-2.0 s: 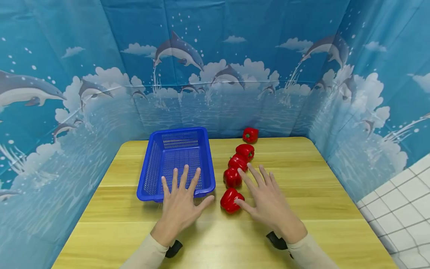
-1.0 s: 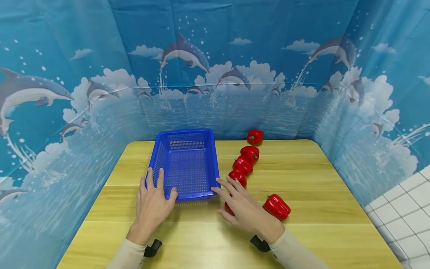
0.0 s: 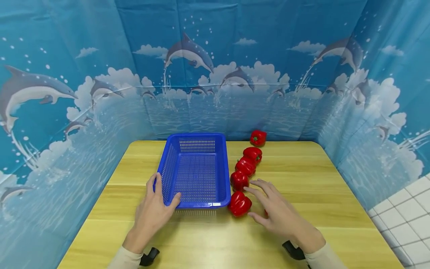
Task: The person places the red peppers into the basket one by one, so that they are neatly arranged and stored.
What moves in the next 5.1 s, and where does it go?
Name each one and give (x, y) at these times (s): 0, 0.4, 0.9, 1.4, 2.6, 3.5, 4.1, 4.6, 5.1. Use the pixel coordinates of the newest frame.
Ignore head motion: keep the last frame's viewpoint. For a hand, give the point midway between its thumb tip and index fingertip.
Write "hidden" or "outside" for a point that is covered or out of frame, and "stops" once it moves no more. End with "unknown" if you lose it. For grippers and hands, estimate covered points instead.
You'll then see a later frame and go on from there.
red bell pepper: (280, 209) (280, 209) (277, 207) (274, 200) (231, 155) (199, 141) (187, 148) (185, 152) (184, 151)
right hand: (253, 201) (274, 203) (274, 207) (273, 198) (234, 154) (204, 140) (194, 147) (192, 151) (191, 148)

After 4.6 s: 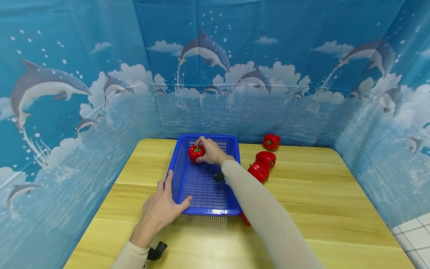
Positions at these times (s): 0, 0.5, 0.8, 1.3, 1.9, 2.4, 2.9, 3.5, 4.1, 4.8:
right hand: (203, 153) (202, 149) (205, 146) (209, 147) (219, 152) (231, 159) (242, 169) (249, 179) (252, 185) (254, 198)

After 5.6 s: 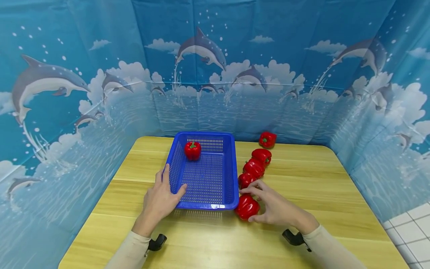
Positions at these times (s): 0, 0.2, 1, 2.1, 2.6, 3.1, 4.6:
red bell pepper: (247, 208) (247, 208) (248, 208) (252, 208) (254, 205) (254, 200) (240, 176)
right hand: (251, 206) (251, 207) (253, 209) (258, 209) (260, 206) (260, 200) (247, 175)

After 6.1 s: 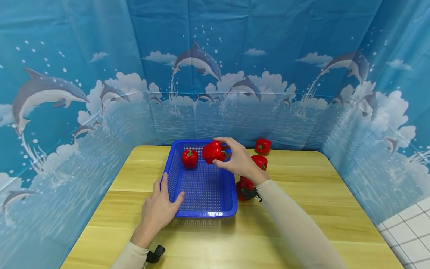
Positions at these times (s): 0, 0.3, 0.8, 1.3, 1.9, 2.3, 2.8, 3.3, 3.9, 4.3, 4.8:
red bell pepper: (214, 152) (210, 150) (205, 147) (207, 149) (207, 153) (205, 158) stops
right hand: (220, 150) (216, 148) (211, 144) (210, 147) (210, 152) (211, 157) (212, 156) (212, 152) (217, 157) (223, 163) (232, 171)

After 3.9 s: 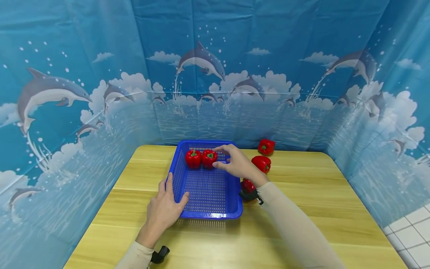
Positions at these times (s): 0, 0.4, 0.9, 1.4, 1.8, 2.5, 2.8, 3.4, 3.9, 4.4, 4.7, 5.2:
right hand: (220, 157) (226, 163) (235, 171) (244, 179) (252, 184) (252, 189) (252, 190) (253, 191) (253, 191) (255, 192) (255, 192) (256, 188)

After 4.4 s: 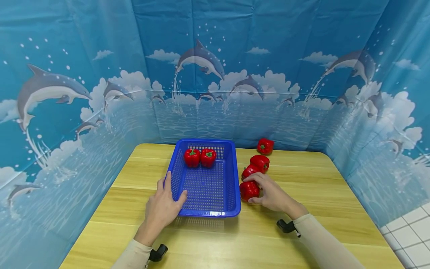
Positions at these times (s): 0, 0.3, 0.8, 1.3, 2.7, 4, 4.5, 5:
red bell pepper: (249, 191) (250, 191) (250, 189) (252, 185) (257, 177) (248, 168) (237, 163) (229, 159)
right hand: (253, 191) (254, 191) (254, 188) (258, 183) (263, 174) (252, 163) (243, 159) (232, 153)

